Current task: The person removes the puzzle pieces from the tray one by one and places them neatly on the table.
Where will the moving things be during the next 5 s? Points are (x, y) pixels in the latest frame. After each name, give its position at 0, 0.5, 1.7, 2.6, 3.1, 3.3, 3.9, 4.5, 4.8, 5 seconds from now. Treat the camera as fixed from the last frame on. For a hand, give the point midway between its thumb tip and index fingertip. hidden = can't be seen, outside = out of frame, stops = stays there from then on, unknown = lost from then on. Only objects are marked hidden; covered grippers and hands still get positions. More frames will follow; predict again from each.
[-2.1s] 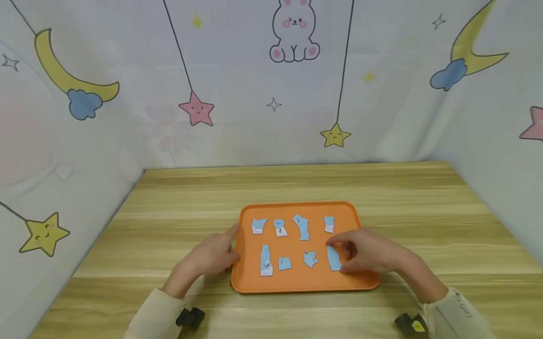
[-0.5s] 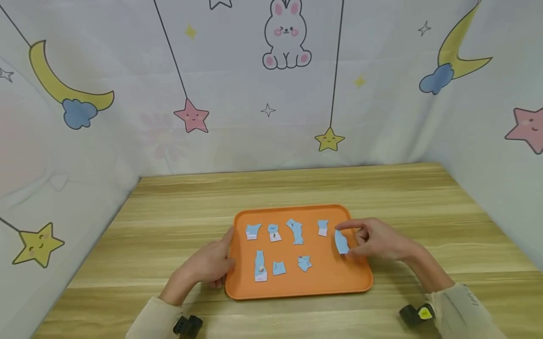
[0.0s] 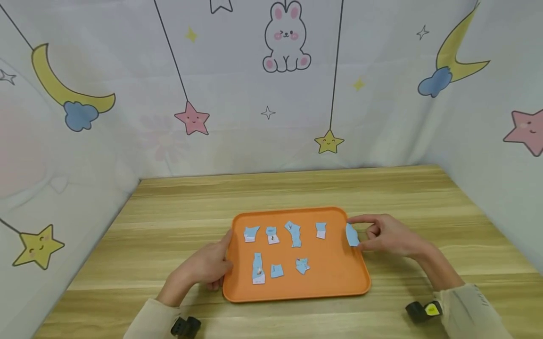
elongated light blue puzzle piece: (352, 235) (361, 227) (360, 223) (357, 220) stops
right hand: (346, 233) (356, 227) (355, 221) (351, 219) (351, 219) (351, 218) (348, 213) (337, 222) (332, 231) (327, 234)

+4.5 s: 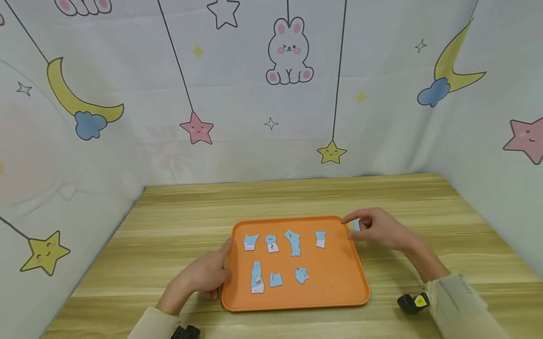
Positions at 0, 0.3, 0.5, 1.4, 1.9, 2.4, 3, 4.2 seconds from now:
right hand: (340, 230) (334, 238) (329, 242) (309, 260) (302, 269) (299, 273) (299, 271) (300, 268)

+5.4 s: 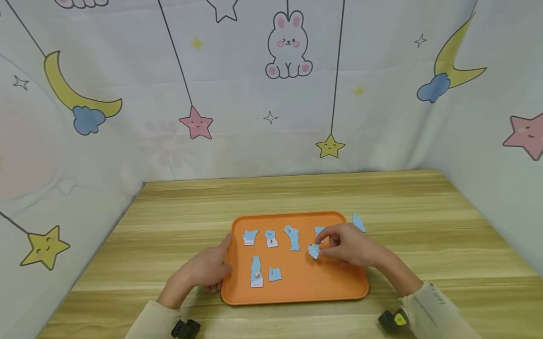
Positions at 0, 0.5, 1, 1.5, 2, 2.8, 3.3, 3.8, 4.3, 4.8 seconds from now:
small jagged light blue puzzle piece: (314, 251) (322, 244) (336, 239) (347, 235) (361, 230) (375, 223) stops
right hand: (313, 250) (322, 244) (334, 239) (345, 235) (357, 229) (372, 221) (373, 220) (371, 220) (370, 221) (365, 217)

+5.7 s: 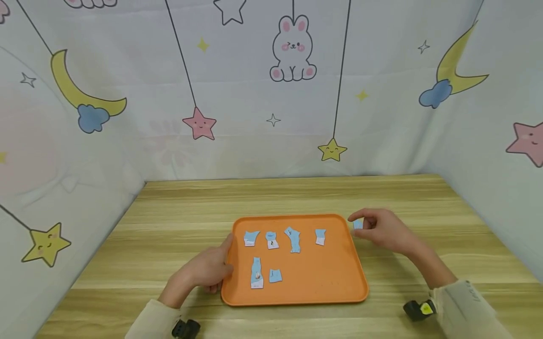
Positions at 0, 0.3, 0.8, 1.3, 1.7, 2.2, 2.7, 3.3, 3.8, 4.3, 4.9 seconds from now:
small squarish light blue puzzle piece: (275, 276) (275, 276) (275, 276) (275, 276) (275, 276) (275, 276) (275, 276) (275, 276) (275, 277) (279, 274) (291, 264)
right hand: (345, 226) (338, 231) (325, 239) (313, 250) (302, 258) (288, 268) (280, 274) (275, 274) (274, 274) (279, 270) (291, 262)

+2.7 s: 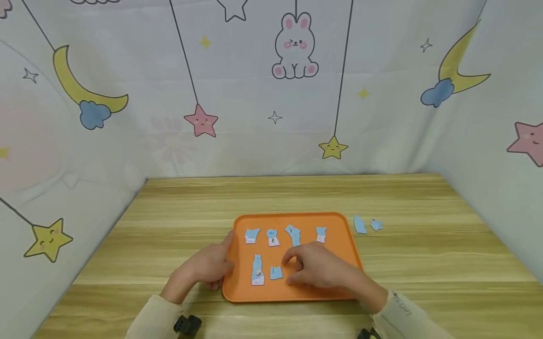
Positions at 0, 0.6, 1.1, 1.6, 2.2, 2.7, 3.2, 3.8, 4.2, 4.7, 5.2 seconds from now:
small squarish light blue puzzle piece: (276, 272) (276, 272) (276, 274) (280, 272) (292, 262) (302, 257) (310, 256) (316, 254) (323, 252) (333, 250) (342, 246)
right hand: (281, 271) (276, 271) (275, 271) (280, 268) (292, 260) (302, 257) (310, 256) (317, 254) (324, 252) (333, 249) (341, 248)

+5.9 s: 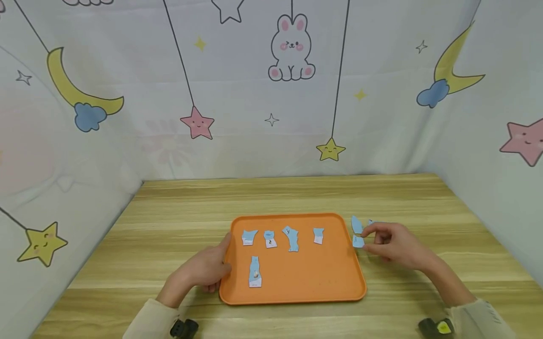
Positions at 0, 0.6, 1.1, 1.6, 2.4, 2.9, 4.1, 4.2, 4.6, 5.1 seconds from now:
small squarish light blue puzzle piece: (358, 242) (374, 235) (384, 232) (391, 227) (391, 224) (390, 224) hidden hidden hidden hidden
right hand: (356, 242) (372, 235) (381, 232) (388, 227) (388, 223) (386, 222) (372, 218) (369, 218) (359, 223) (339, 230)

